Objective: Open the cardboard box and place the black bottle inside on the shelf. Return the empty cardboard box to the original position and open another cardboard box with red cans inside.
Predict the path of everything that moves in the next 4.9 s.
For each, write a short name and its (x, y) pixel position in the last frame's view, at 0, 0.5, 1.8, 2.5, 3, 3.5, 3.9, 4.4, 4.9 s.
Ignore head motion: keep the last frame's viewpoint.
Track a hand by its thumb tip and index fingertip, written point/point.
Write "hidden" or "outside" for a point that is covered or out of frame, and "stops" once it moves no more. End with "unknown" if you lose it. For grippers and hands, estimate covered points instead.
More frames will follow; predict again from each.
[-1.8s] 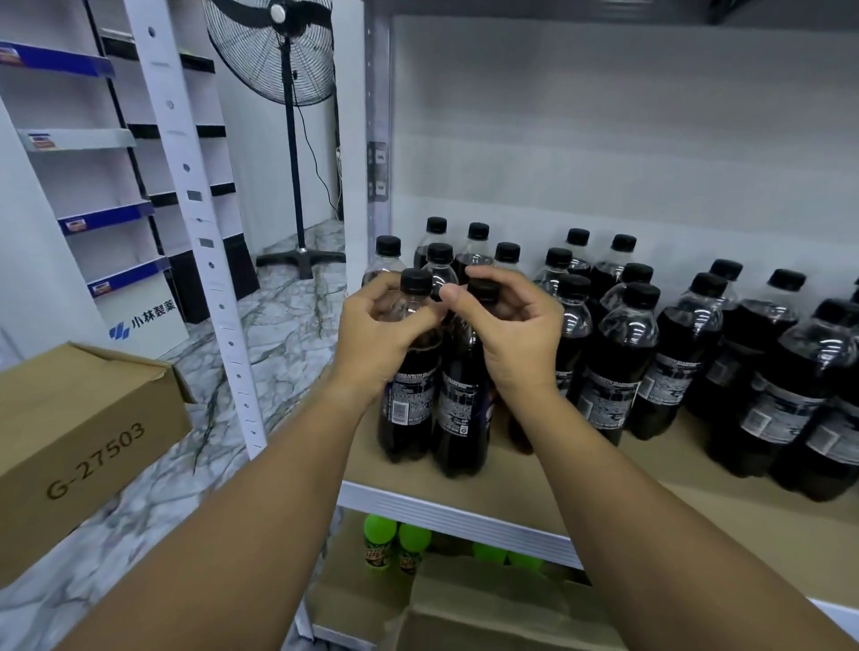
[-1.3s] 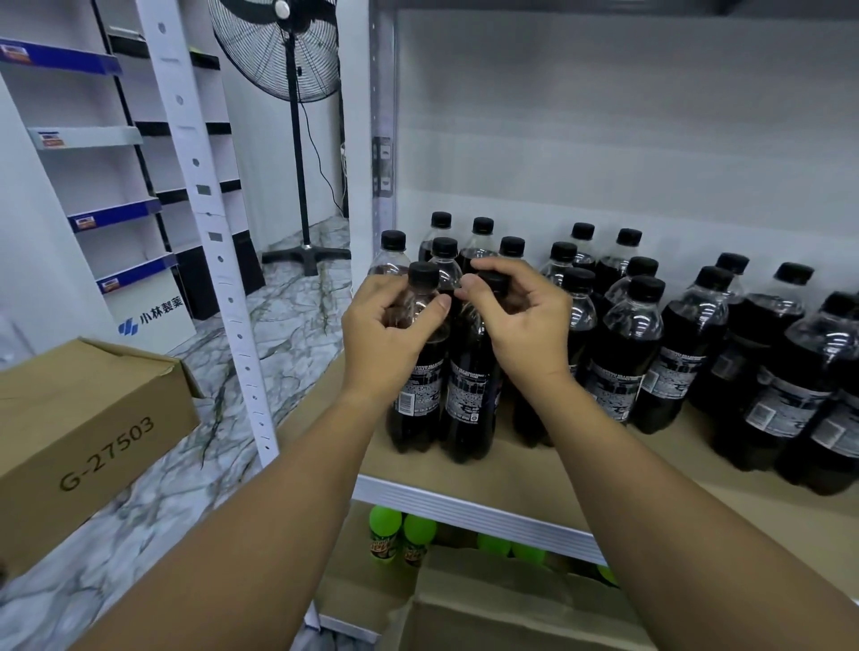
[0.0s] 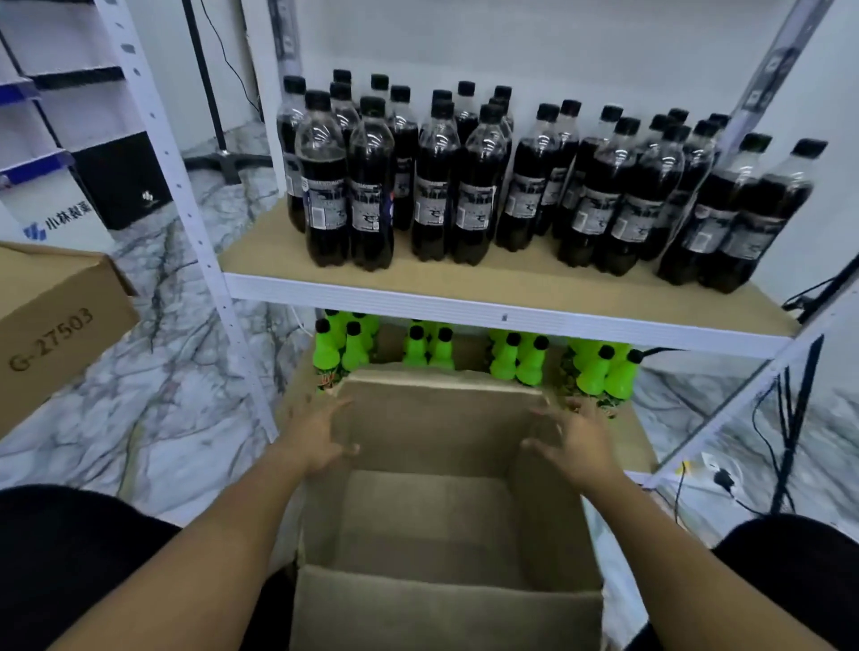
empty open cardboard box: (443, 510) (442, 526) (358, 540) outside outside outside outside outside outside
left hand: (360, 449)/(352, 396) (317, 488)/(333, 417) outside/(27, 374) unknown
right hand: (523, 445)/(531, 411) (575, 508)/(560, 445) (556, 380)/(510, 371) outside outside outside outside outside outside

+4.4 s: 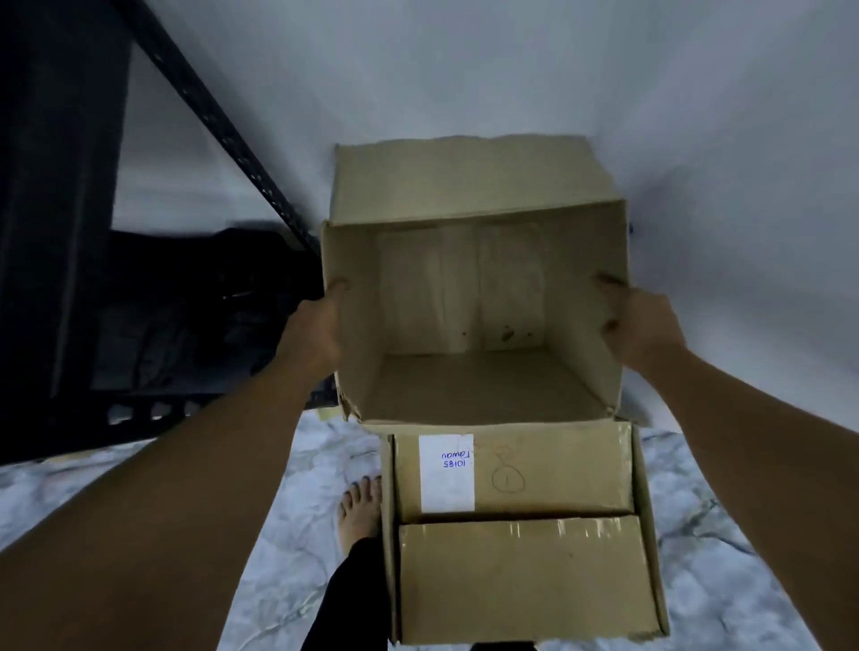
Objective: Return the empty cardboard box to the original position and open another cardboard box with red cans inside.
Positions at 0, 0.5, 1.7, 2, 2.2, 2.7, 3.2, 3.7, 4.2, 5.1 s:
empty open cardboard box: (472, 289) (462, 311) (429, 289) stops
cardboard box of red cans: (521, 530) (521, 530) (514, 519) (509, 500) (507, 497) (506, 509) (508, 543) (503, 541) (503, 544) (505, 535)
left hand: (341, 345)/(346, 284) (347, 335)/(354, 292) (421, 475)/(402, 436) (426, 530)/(406, 489) (400, 532)/(397, 497) (399, 567)/(395, 522) (389, 592)/(393, 558) (473, 571)/(458, 518) (468, 576)/(465, 535) (438, 458)/(418, 430)
right hand: (615, 324)/(604, 288) (557, 323)/(552, 300) (577, 470)/(593, 437) (600, 518)/(606, 485) (640, 526)/(634, 489) (650, 554)/(639, 519) (653, 592)/(644, 557) (566, 565)/(572, 511) (575, 571)/(578, 533) (580, 466)/(588, 435)

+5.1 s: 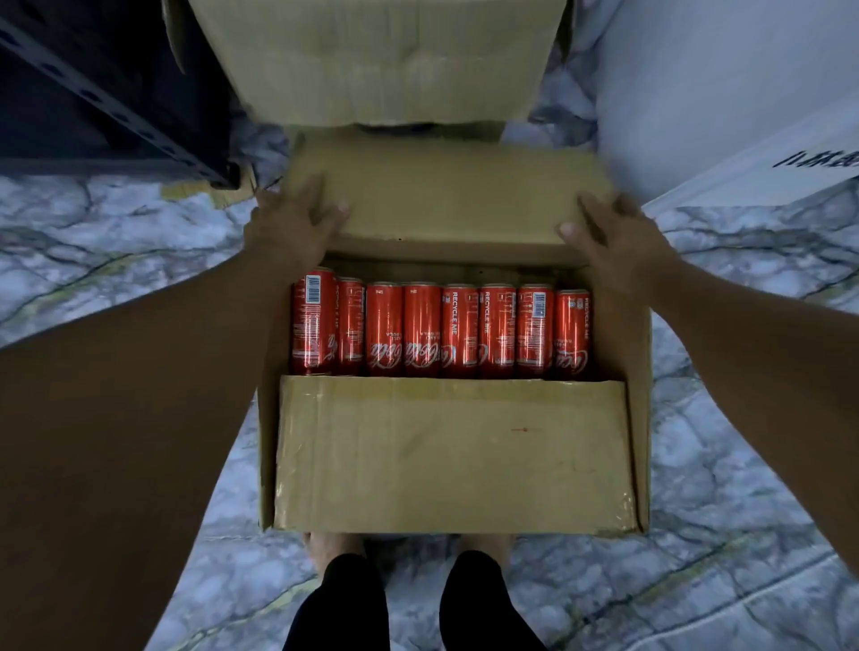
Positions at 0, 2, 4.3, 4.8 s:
cardboard box of red cans: (454, 356) (442, 428) hidden hidden
left hand: (345, 201)/(321, 168) (382, 567)/(384, 511) unknown
right hand: (565, 226)/(582, 192) (522, 599)/(513, 532) unknown

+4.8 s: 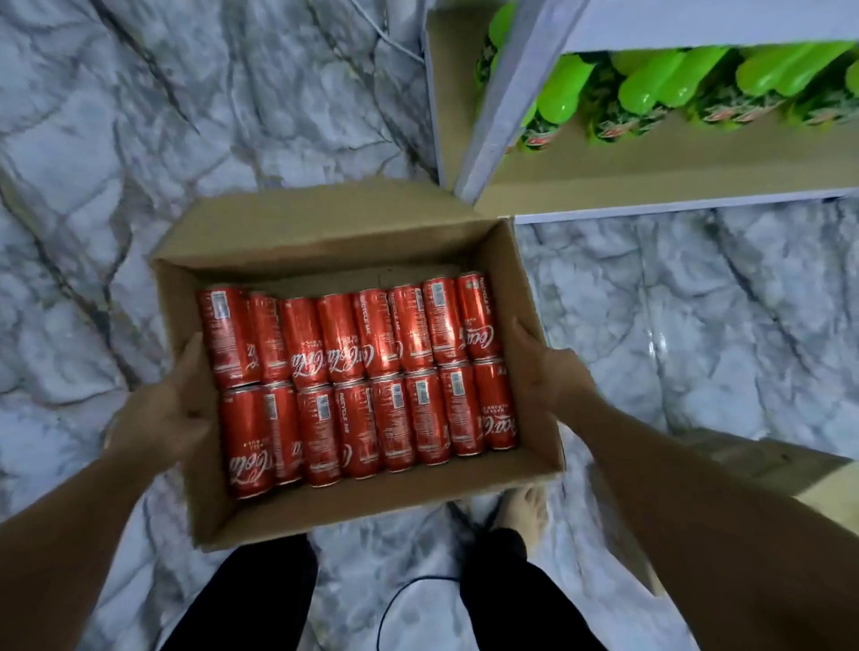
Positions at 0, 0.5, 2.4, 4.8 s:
cardboard box of red cans: hidden (429, 443) (542, 329) (589, 327)

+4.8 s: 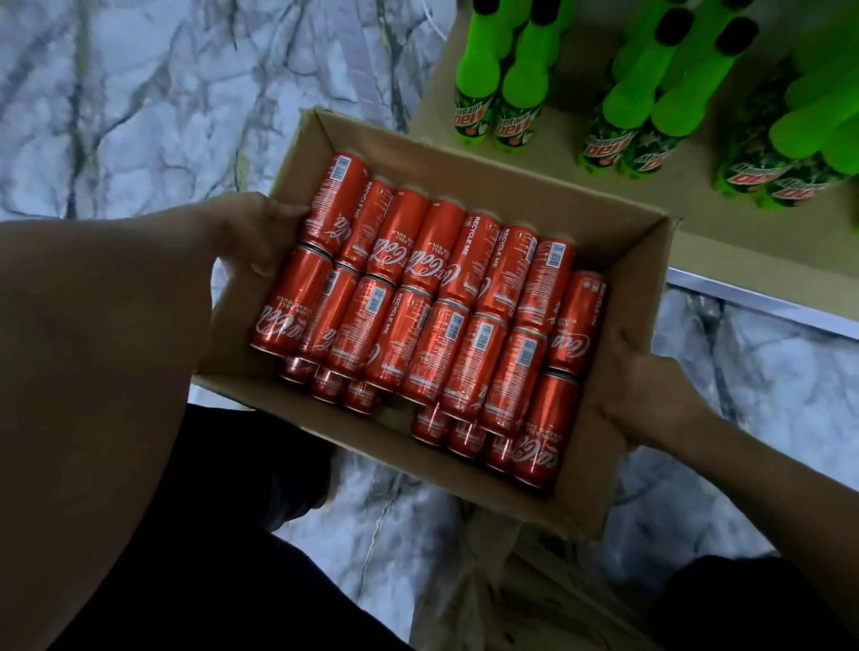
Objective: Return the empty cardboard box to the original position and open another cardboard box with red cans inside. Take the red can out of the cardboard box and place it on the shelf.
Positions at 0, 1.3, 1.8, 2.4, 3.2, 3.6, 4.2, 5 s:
cardboard box of red cans: (436, 319) (721, 419) (729, 398) stops
red Coca-Cola can: (336, 201) (336, 201) (336, 201) (511, 246) (542, 262) (545, 263) (517, 228) (786, 63)
red Coca-Cola can: (399, 234) (399, 234) (399, 234) (399, 234) (581, 278) (582, 272) (609, 278) outside
left hand: (268, 275)/(303, 219) (491, 340)/(512, 280) (552, 309)/(529, 238) (541, 314)/(527, 244) (559, 306)/(527, 253) (560, 301)/(539, 250) (567, 238)/(568, 197) unknown
right hand: (598, 388)/(606, 335) outside (602, 325)/(608, 290) (552, 343)/(575, 294) (557, 314)/(615, 274) (558, 308)/(625, 277) (605, 291)/(617, 256) unknown

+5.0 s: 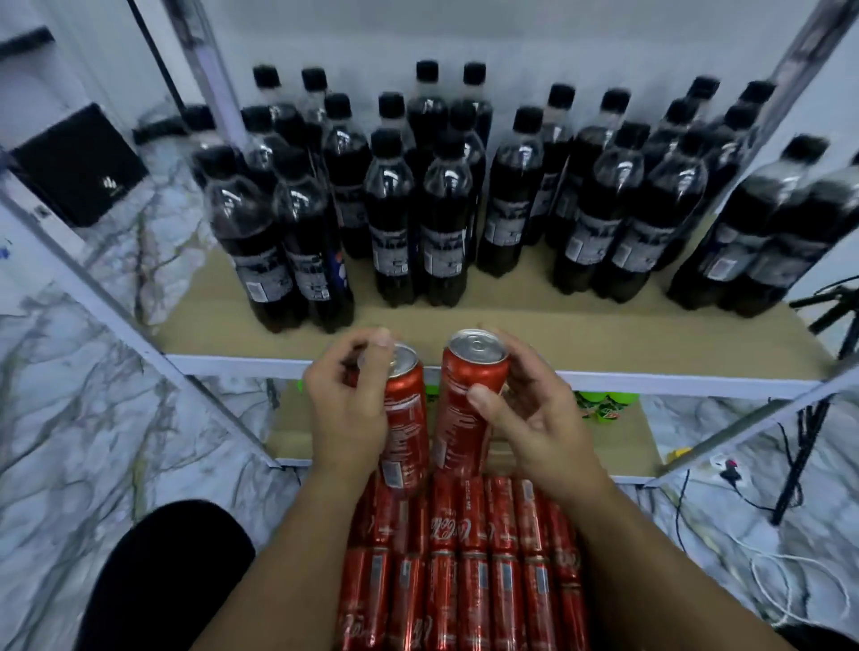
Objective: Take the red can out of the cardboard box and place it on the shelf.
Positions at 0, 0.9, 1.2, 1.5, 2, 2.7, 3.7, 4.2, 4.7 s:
red Coca-Cola can: (401, 419) hidden hidden hidden hidden outside hidden hidden hidden
red Coca-Cola can: (467, 403) hidden hidden hidden outside outside hidden hidden hidden

